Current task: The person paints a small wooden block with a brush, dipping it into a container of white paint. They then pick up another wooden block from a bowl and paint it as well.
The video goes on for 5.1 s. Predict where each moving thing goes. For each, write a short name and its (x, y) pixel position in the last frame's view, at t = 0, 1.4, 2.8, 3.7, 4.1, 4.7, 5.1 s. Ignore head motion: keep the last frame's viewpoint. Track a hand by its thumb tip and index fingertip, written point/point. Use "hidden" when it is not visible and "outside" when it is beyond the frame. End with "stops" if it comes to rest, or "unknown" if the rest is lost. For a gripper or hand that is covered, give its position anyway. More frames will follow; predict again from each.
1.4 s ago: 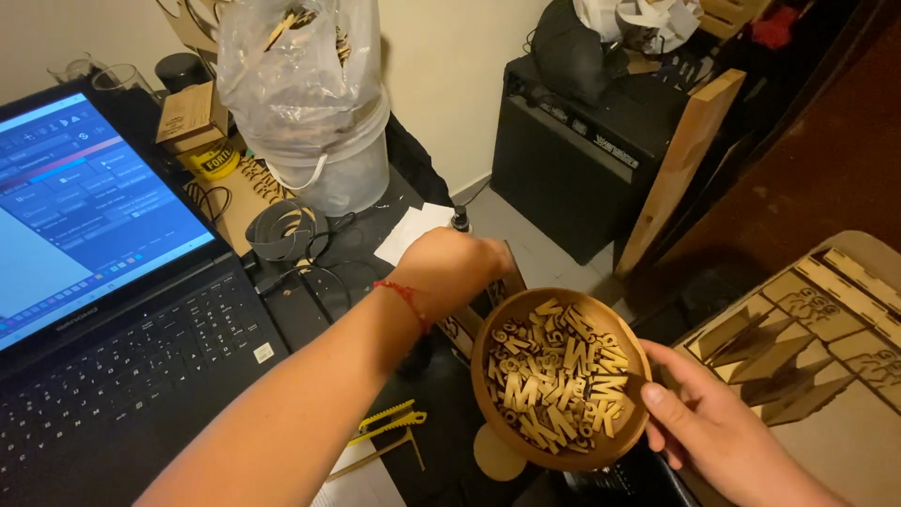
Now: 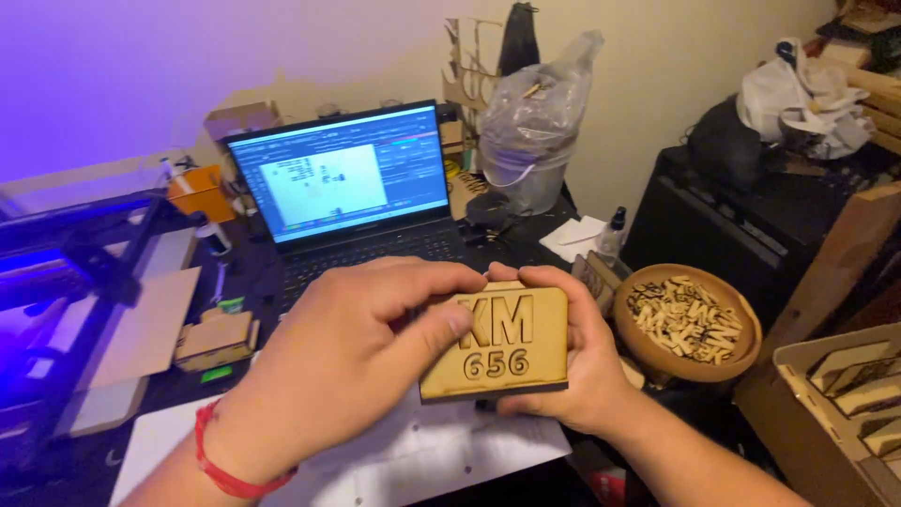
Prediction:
engraved wooden block (KM 656 holder): (496, 342) (298, 497) (359, 434) (221, 427) (214, 431) (233, 424) (248, 420)
flat paintbrush with wooden handle: hidden hidden (375, 391) (343, 388) (357, 371) (375, 359) (308, 384)
left hand: (470, 321)/(492, 293) outside/(306, 413) (315, 443)/(330, 402) (181, 424)/(211, 399) (177, 430)/(201, 420) (201, 421)/(220, 415) (222, 417)/(248, 393)
right hand: (510, 412)/(526, 277) outside/(370, 410) (408, 457)/(394, 446) (359, 390)/(362, 382) (369, 368)/(365, 368) (378, 360)/(377, 364) (335, 403)/(304, 375)

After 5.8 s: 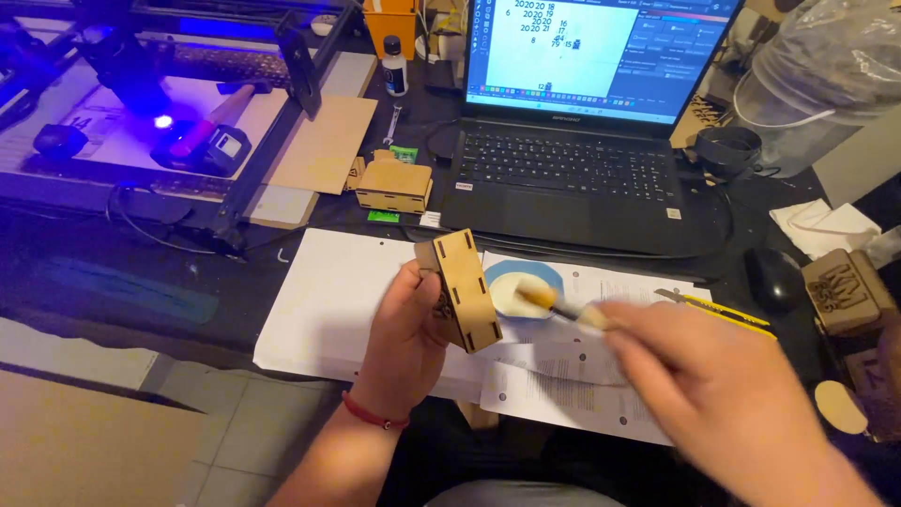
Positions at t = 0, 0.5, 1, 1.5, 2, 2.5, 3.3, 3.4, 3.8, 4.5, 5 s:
engraved wooden block (KM 656 holder): (460, 292) (482, 325) (553, 391) (588, 433) (566, 431) (571, 436) (548, 389) (557, 398) (563, 392) (571, 395) (580, 412)
flat paintbrush with wooden handle: (597, 323) (689, 393) (660, 458) (791, 469) outside outside outside outside outside outside outside
left hand: (432, 278)/(456, 257) (453, 302)/(485, 273) (528, 359)/(555, 315) (565, 407)/(587, 348) (547, 404)/(568, 347) (547, 417)/(571, 356) (526, 367)/(551, 333) (532, 375)/(560, 338) (535, 367)/(564, 334) (548, 367)/(576, 328) (557, 373)/(585, 342)
right hand: (614, 352)/(601, 315) outside/(667, 404) (652, 502)/(655, 479) (732, 495)/(708, 440) outside outside outside outside outside outside outside

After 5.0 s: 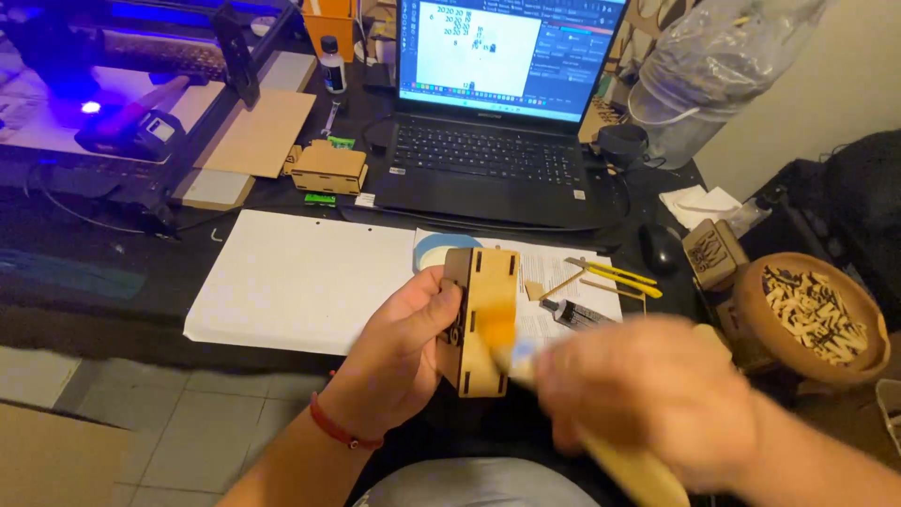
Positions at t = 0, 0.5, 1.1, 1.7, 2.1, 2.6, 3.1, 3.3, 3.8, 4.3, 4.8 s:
engraved wooden block (KM 656 holder): (480, 321) (491, 323) (477, 315) (504, 329) (512, 340) (530, 388) (546, 419) (551, 428) (557, 438) (561, 439) (551, 439)
flat paintbrush with wooden handle: (570, 406) (635, 303) (574, 451) (742, 328) (795, 363) (824, 407) (690, 334) (678, 342) (751, 354) (716, 298) (677, 379)
left hand: (458, 285)/(487, 268) (471, 293)/(495, 276) (464, 297)/(479, 269) (476, 328)/(509, 292) (480, 340)/(508, 302) (495, 379)/(529, 344) (520, 413)/(555, 364) (529, 421)/(569, 377) (527, 420)/(572, 381) (534, 421)/(577, 391) (531, 418)/(564, 377)
right hand: (546, 431)/(554, 399) (611, 327)/(596, 295) (590, 473)/(575, 452) (787, 360)/(773, 322) (848, 395)/(845, 364) (795, 443)/(775, 417) (622, 395)/(586, 379) (616, 415)/(591, 395) (682, 373)/(673, 333) (640, 299)/(657, 322) (612, 416)/(613, 371)

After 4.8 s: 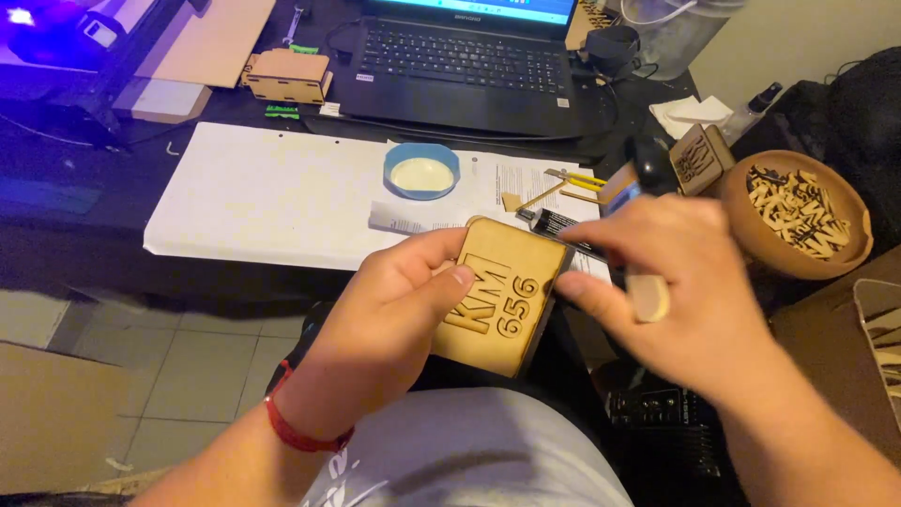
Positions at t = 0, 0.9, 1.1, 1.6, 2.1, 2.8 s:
engraved wooden block (KM 656 holder): (500, 297) (480, 292) (497, 320) (531, 261) (518, 270) (486, 299)
flat paintbrush with wooden handle: (636, 237) (730, 259) (623, 258) (658, 305) (640, 307) (671, 257)
left hand: (475, 271)/(517, 240) (451, 272)/(492, 240) (470, 289)/(513, 254) (492, 388)/(456, 192) (431, 271)/(462, 215) (423, 281)/(457, 284)
right hand: (567, 278)/(573, 240) (681, 282)/(677, 268) (575, 320)/(570, 259) (603, 309)/(600, 279) (594, 301)/(580, 278) (640, 280)/(638, 251)

